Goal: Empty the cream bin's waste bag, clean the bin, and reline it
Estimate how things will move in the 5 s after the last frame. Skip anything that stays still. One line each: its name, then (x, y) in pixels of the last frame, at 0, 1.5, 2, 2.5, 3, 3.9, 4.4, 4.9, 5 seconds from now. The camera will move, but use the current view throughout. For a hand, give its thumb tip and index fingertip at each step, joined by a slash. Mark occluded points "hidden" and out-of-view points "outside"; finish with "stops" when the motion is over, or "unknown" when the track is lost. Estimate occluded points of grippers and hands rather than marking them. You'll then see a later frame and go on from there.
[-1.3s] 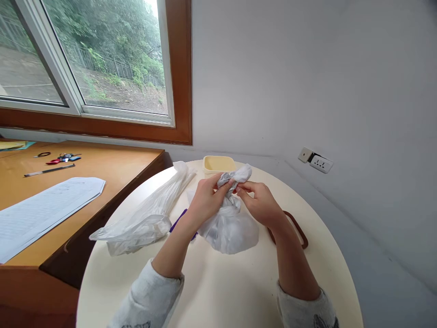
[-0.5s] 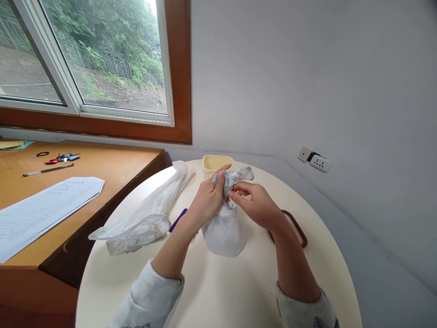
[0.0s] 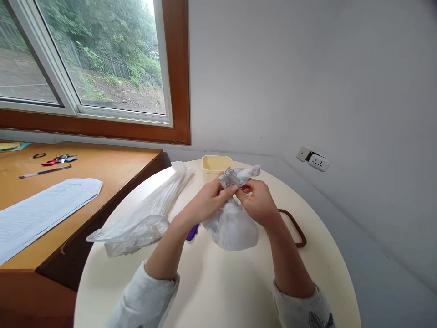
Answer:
knotted white waste bag: (233, 217) (241, 203) (238, 203) (234, 208) (263, 178) (255, 174) (254, 175) (254, 179) (254, 179)
left hand: (236, 185)/(239, 182) (243, 202)/(230, 194) (236, 193)/(232, 180) (234, 190)/(228, 179) (217, 174)/(213, 161) (203, 166)/(192, 150) (204, 177)/(197, 160) (193, 206)/(192, 197) (188, 204)/(188, 198)
right hand: (233, 188)/(233, 193) (244, 177)/(246, 181) (242, 178)/(241, 178) (236, 199)/(231, 197) (266, 173)/(270, 170) (261, 174)/(262, 173) (263, 182)/(268, 179) (270, 180)/(269, 178) (264, 183)/(260, 179)

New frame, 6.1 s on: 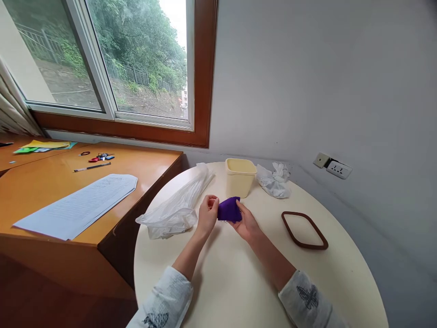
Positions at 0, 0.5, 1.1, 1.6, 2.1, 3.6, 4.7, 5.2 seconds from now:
cream plastic bin: (240, 178) (240, 178) (241, 180) (248, 201) (253, 214) (250, 208) (250, 208) (255, 212)
purple cloth: (229, 210) (248, 187) (243, 189) (259, 235) (266, 251) (237, 196) (245, 224) (254, 227)
left hand: (219, 199)/(218, 200) (221, 206)/(222, 205) (226, 207)/(221, 199) (244, 226)/(228, 189) (248, 237)/(244, 199) (247, 231)/(235, 191) (249, 232)/(237, 193) (254, 234)/(242, 196)
right hand: (235, 201)/(230, 204) (247, 183)/(246, 181) (249, 189)/(241, 188) (269, 232)/(253, 231) (272, 246)/(257, 247) (236, 212)/(228, 206) (247, 225)/(243, 234) (261, 231)/(251, 239)

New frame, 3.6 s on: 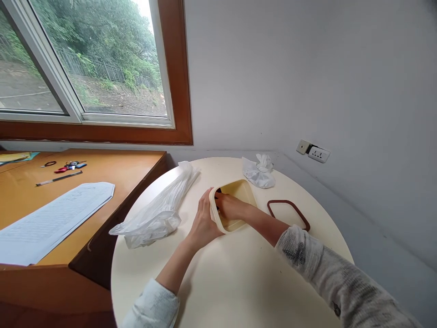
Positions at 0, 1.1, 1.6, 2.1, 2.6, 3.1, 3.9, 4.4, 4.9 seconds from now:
purple cloth: (218, 193) (225, 222) (234, 223) (225, 212) (239, 220) (237, 217) (220, 218) (226, 217) (232, 221)
left hand: (229, 228)/(213, 189) (231, 228)/(214, 191) (236, 230)/(219, 193) (233, 230)/(219, 193) (234, 232)/(221, 194) (229, 224)/(214, 191) (223, 214)/(206, 191) (226, 221)/(211, 193) (225, 220)/(215, 195)
right hand: (219, 209)/(211, 204) (229, 221)/(226, 230) (241, 226)/(233, 236) (224, 215)/(224, 220) (239, 228)/(241, 234) (248, 226)/(231, 217) (216, 223)/(213, 222) (227, 224)/(229, 233) unknown

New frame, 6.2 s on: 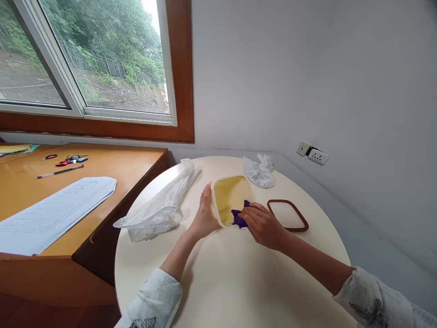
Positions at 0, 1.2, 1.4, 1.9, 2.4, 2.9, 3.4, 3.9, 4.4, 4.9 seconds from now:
cream plastic bin: (232, 200) (238, 203) (239, 203) (241, 205) (239, 204) (237, 198) (235, 199) (238, 201) (236, 200) (231, 196)
purple cloth: (241, 216) (233, 217) (232, 214) (232, 209) (238, 230) (245, 215) (226, 217) (228, 216) (230, 214) (247, 228)
left hand: (231, 223)/(212, 183) (226, 214)/(219, 191) (226, 216)/(221, 193) (227, 217)/(223, 193) (229, 218)/(220, 190) (230, 219)/(210, 186) (227, 212)/(213, 189) (221, 216)/(217, 190) (229, 215)/(214, 188) (231, 216)/(207, 183)
right hand: (248, 221)/(238, 216) (233, 223)/(232, 231) (227, 222)/(222, 225) (232, 220)/(228, 222) (237, 243)/(227, 231) (255, 218)/(243, 215) (225, 224)/(223, 224) unknown

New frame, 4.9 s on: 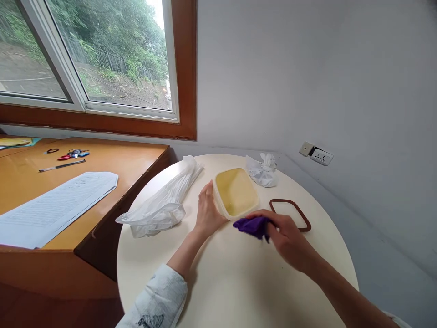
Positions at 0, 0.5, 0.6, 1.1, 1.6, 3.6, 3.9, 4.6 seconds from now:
cream plastic bin: (236, 194) (239, 196) (238, 197) (235, 200) (240, 192) hidden (225, 187) (220, 182)
purple cloth: (253, 227) (271, 201) (265, 192) (228, 176) (223, 206) (238, 215) (252, 225) (270, 203)
left hand: (235, 215)/(212, 181) (241, 222)/(215, 183) (242, 221)/(216, 183) (240, 220)/(216, 185) (235, 218)/(218, 186) unknown
right hand: (264, 222)/(249, 217) (273, 200)/(273, 204) (262, 197)/(264, 208) (236, 181)/(221, 169) (235, 206)/(217, 213) (247, 227)/(241, 203) (261, 216)/(250, 210) (276, 205)/(270, 200)

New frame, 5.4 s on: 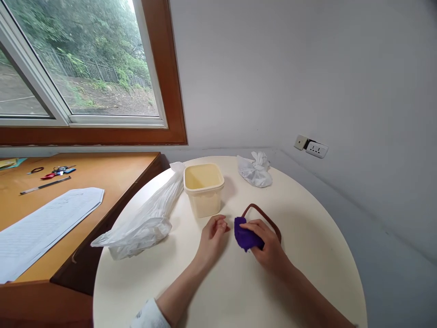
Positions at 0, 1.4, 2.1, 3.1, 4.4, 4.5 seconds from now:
purple cloth: (247, 235) (217, 256) (220, 264) (259, 268) (244, 264) (245, 265)
brown bin rim ring: (261, 227) (237, 240) (234, 236) (239, 243) (230, 237) (227, 241)
left hand: (224, 221)/(226, 219) (216, 218)/(225, 219) (220, 222)/(222, 217) (218, 218)/(226, 217) (213, 217)/(223, 219) (212, 217)/(222, 221)
right hand: (254, 243)/(240, 227) (228, 263)/(204, 246) (221, 255)/(217, 255) (263, 261)/(256, 265) (247, 263)/(239, 258) (249, 269)/(240, 264)

